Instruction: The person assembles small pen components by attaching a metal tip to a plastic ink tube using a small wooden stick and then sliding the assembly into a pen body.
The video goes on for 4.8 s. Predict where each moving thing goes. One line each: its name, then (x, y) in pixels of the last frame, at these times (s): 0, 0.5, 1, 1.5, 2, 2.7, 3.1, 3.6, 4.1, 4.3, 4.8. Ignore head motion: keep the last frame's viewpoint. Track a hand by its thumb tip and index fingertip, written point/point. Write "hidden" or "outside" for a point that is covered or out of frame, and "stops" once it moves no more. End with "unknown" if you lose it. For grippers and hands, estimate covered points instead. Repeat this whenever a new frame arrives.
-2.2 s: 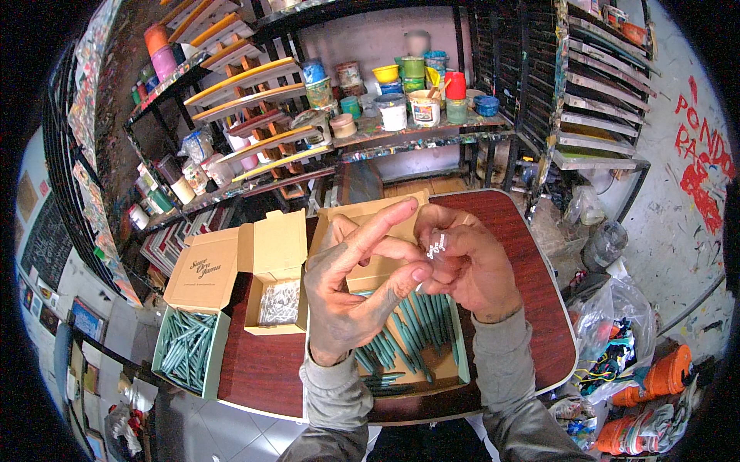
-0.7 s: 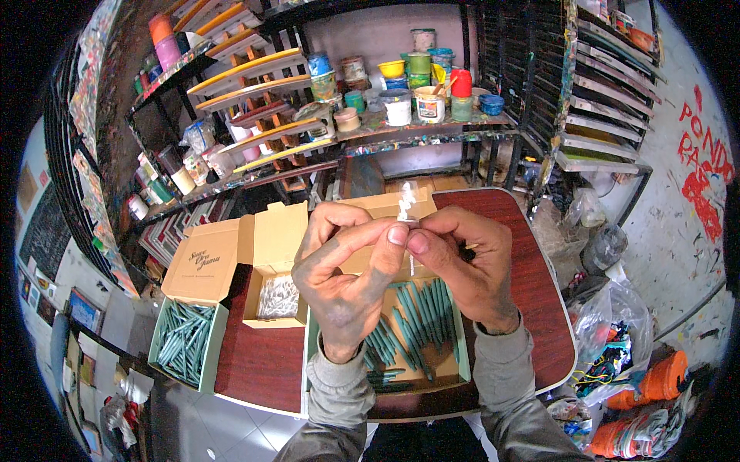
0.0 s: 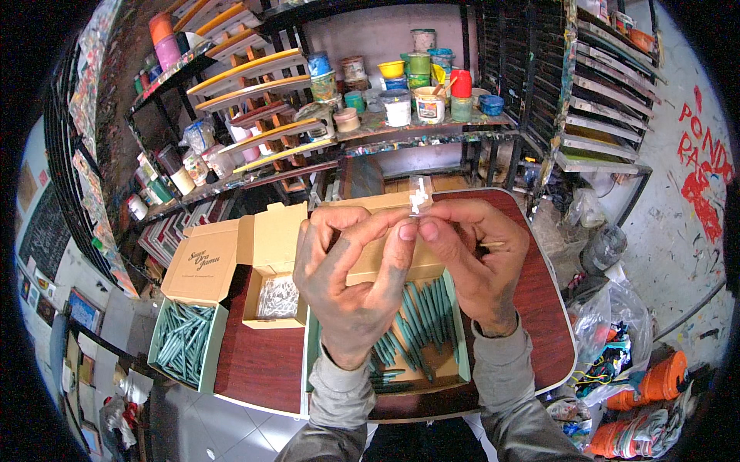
clear transfer film strip with white lettering: (420, 199) (422, 208) (475, 199) (491, 302) (497, 307) (513, 303) (498, 374) (471, 384) (477, 402) (462, 439) outside
teal pen: hidden hidden hidden hidden hidden (374, 342) (369, 392) (390, 424) (395, 446) (407, 450) (419, 455)
small wooden toothpick: (490, 245) hidden hidden hidden (491, 333) (491, 333) (491, 333) (491, 333) (491, 333) (491, 333) hidden
left hand: (404, 227)/(395, 211) (404, 228)/(395, 215) (377, 251)/(373, 238) (413, 316)/(391, 316) (399, 307)/(376, 299) (366, 336)/(358, 315) (337, 384)/(344, 359) (376, 427)/(380, 405) (390, 445)/(390, 421) (408, 452)/(411, 437) (418, 452)/(419, 434)
right hand: (428, 226)/(427, 209) (425, 228)/(425, 225) (486, 187)/(481, 181) (492, 302)/(492, 301) (499, 309)/(499, 308) (521, 299)/(519, 295) (500, 390)/(501, 373) (464, 399)/(475, 386) (477, 415)/(475, 407) (459, 452)/(458, 444) (429, 459)/(427, 458)

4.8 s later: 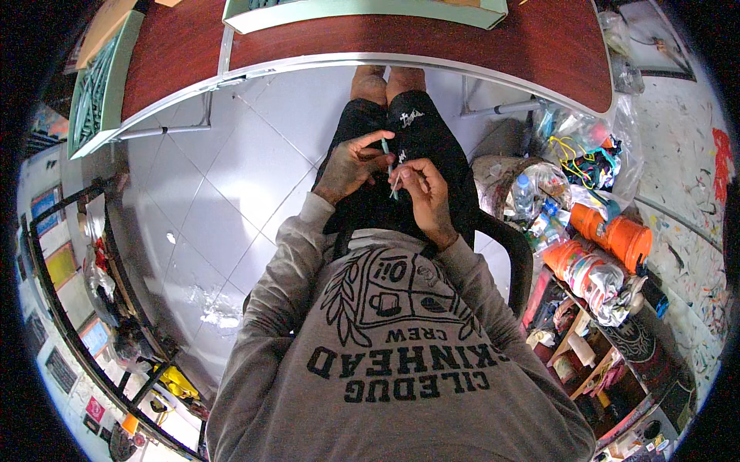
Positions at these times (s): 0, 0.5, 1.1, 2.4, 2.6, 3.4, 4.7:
left hand: (389, 160)/(391, 134) (388, 153)/(394, 146) (376, 137)/(394, 146) (384, 149)/(393, 153) (384, 149)/(391, 155) (383, 152)/(392, 156) (385, 155)/(393, 160)
right hand: (406, 170)/(401, 169) (401, 168)/(399, 169) (396, 170)/(393, 172) (391, 171)/(391, 175) (391, 172)/(392, 174) (392, 180)/(397, 180) (393, 182)/(399, 185)

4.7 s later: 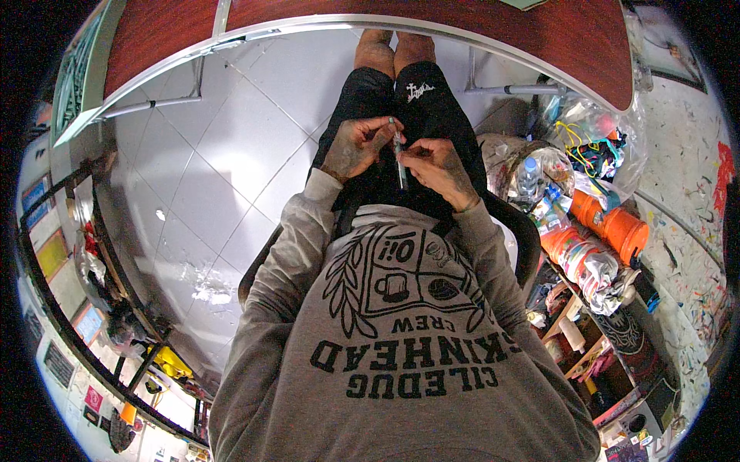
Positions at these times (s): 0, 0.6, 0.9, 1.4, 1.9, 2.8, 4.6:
left hand: (392, 128)/(399, 134) (400, 149)/(402, 132) (398, 149)/(402, 131) (397, 145)/(402, 133) (397, 130)/(404, 138) (400, 147)/(406, 136) (399, 139)/(399, 128)

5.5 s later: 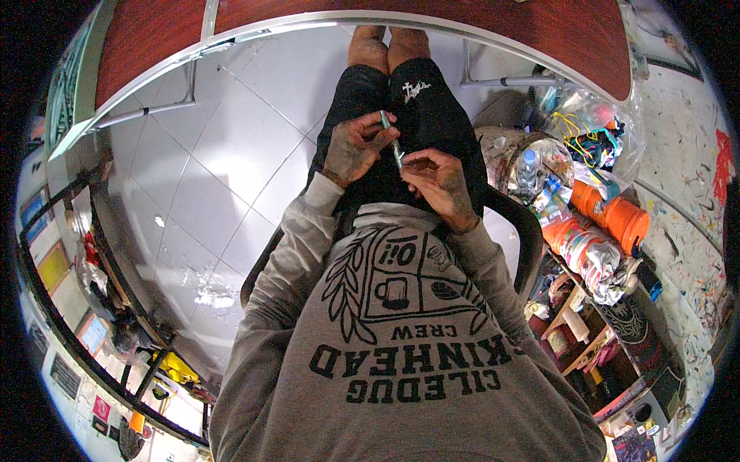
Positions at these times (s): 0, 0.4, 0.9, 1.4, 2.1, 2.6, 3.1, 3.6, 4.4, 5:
clear transfer film strip with white lettering: (395, 148) (395, 147) (395, 147) (395, 147) (394, 148) (394, 147) (395, 146) (396, 159) (401, 170) (403, 174)
left hand: (394, 134)/(393, 124) (389, 135)/(392, 121) (390, 134)/(393, 123) (391, 131)/(394, 120) (393, 134)/(394, 123) (405, 161)/(393, 125) (405, 166)/(391, 116) (404, 155)/(387, 115) (403, 149)/(381, 108) (403, 146)/(389, 108)
right hand: (402, 173)/(406, 163) (403, 171)/(407, 169) (406, 172)/(410, 174) (405, 171)/(411, 172) (404, 171)/(410, 169) (403, 176)/(411, 169) (401, 175)/(409, 170) (400, 169)/(410, 175) (403, 177)/(412, 177) (404, 180)/(413, 180)

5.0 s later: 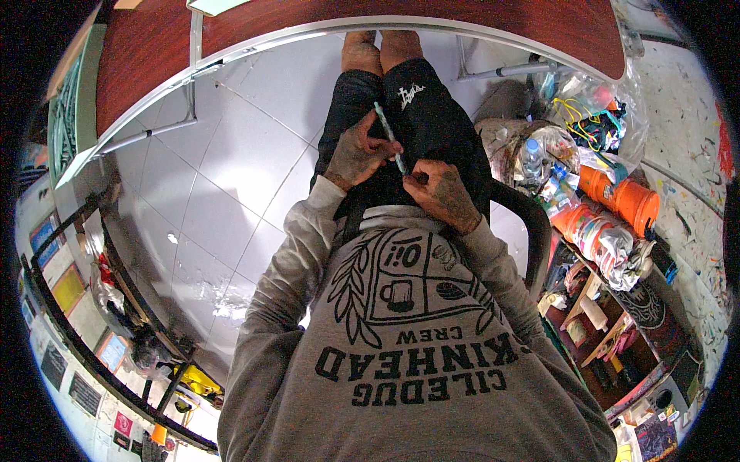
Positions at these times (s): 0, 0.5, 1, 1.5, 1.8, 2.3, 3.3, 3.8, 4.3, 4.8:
teal pen: (390, 139) (387, 135) (386, 133) (403, 141) (435, 151) (454, 171) (491, 171) (518, 132) (542, 84) hidden
left hand: (403, 147)/(385, 110) (394, 140)/(382, 109) (393, 138)/(382, 108) (410, 149)/(400, 116) (444, 166)/(426, 107) (472, 186)/(427, 92) (481, 215)/(471, 125) (496, 194)/(500, 187) (496, 165)/(506, 160) unknown
right hand: (407, 181)/(416, 180) (408, 183)/(420, 182) (409, 185)/(421, 184) (561, 185)/(555, 189) (560, 156)/(553, 153) (467, 114)/(451, 120) (519, 116)/(495, 113) (523, 154)/(509, 133) (596, 48)/(546, 47) unknown

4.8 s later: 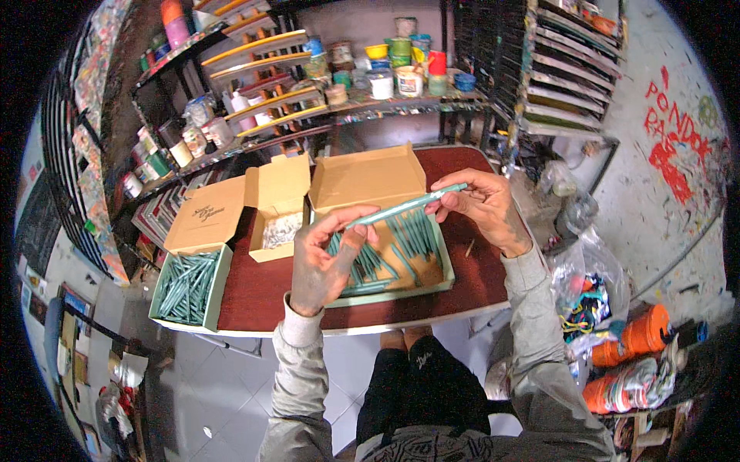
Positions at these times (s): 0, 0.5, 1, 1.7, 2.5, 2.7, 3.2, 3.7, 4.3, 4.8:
teal pen: (405, 206) (400, 136) (414, 110) (399, 114) (370, 113) (359, 116) (354, 126) (357, 134) (373, 139) (368, 136)
left hand: (369, 231)/(375, 213) (358, 147)/(363, 138) (378, 128)/(380, 114) (371, 142)/(373, 121) (320, 111)/(324, 109) (320, 111)/(323, 111) (345, 120)/(345, 120) (351, 124)/(348, 124) (357, 124)/(351, 120) (352, 122)/(352, 119)
right hand: (447, 200)/(438, 190) (430, 132)/(420, 122) (404, 105)/(396, 110) (437, 87)/(383, 119) (379, 113)/(371, 100) (377, 115)/(388, 90) (363, 135)/(363, 123) (364, 137)/(365, 127) (365, 139)/(369, 132) (375, 129)/(376, 121)

